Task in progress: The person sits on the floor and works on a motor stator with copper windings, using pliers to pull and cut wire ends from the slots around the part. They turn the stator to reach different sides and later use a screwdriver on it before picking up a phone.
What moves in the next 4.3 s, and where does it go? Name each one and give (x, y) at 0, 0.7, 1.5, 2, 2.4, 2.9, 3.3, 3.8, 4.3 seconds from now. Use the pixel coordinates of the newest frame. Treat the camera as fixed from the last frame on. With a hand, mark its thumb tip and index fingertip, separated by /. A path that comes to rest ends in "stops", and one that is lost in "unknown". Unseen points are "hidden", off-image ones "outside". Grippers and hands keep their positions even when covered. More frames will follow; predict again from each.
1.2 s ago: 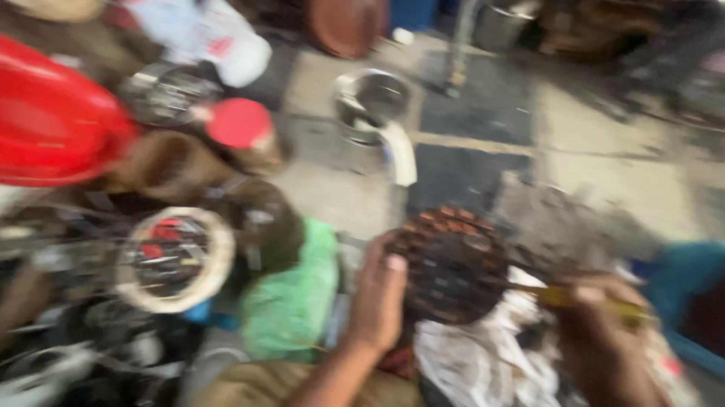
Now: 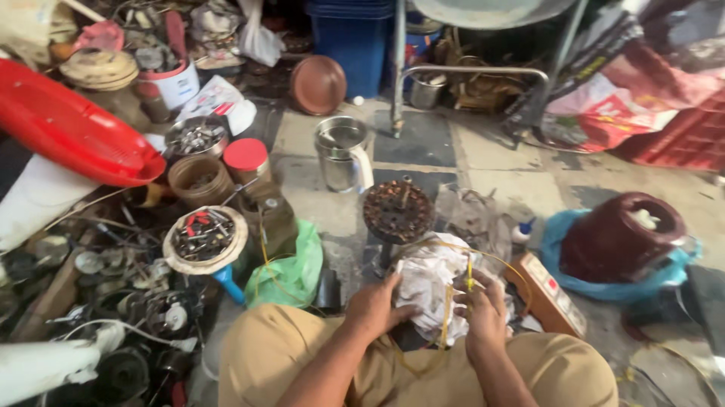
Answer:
yellow-handled screwdriver: (469, 277) (439, 292) (502, 297) (454, 310) (455, 301) (448, 310) (455, 284) (466, 298) (478, 312)
white cloth rag: (431, 285) (436, 287) (422, 291) (427, 296) (422, 297) (422, 294) (406, 288) (415, 282) (414, 285)
left hand: (411, 301)/(397, 283) (420, 295)/(424, 288) (376, 277)/(373, 272) (420, 299)/(420, 286) (414, 307)/(407, 295) (396, 291)/(390, 281) (385, 272)/(378, 256) (396, 275)/(396, 260) (418, 286)/(420, 278)
right hand: (475, 292)/(473, 274) (441, 297)/(437, 304) (492, 283)/(501, 288) (439, 305)/(447, 305) (443, 299)/(452, 297) (429, 307)/(442, 308) (450, 294)/(456, 280) (429, 301)/(440, 270) (421, 293)/(415, 289)

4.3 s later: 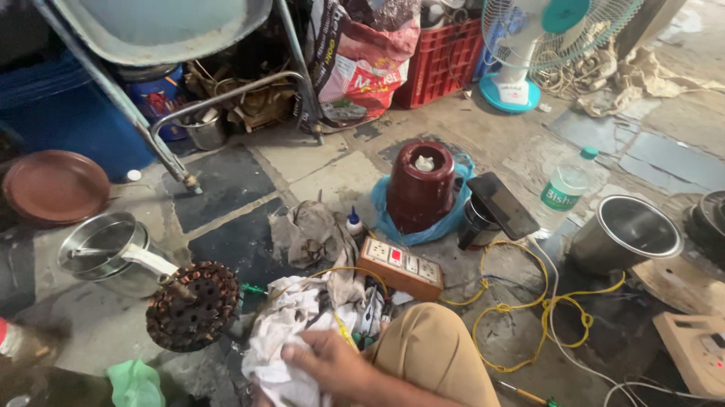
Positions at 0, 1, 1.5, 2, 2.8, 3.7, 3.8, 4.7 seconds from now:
white cloth rag: (283, 345) (291, 333) (294, 333) (291, 330) (304, 325) (303, 355) stops
black smartphone: (502, 205) (502, 205) (502, 205) (502, 205) (502, 205) (502, 205) (502, 205) (512, 231)
left hand: (290, 340)/(293, 325) (270, 352)/(286, 335) (278, 346)/(303, 334) (266, 324)/(284, 318) (300, 365)/(295, 356) (192, 355)/(145, 348) (198, 352)/(149, 344) (207, 359)/(169, 343)
right hand: (287, 354)/(282, 351) (300, 347)/(299, 339) (283, 347)/(296, 350) (279, 392)/(270, 380) (319, 331)/(320, 311) (483, 216)/(515, 184) (495, 210)/(543, 185) (498, 258)/(532, 225)

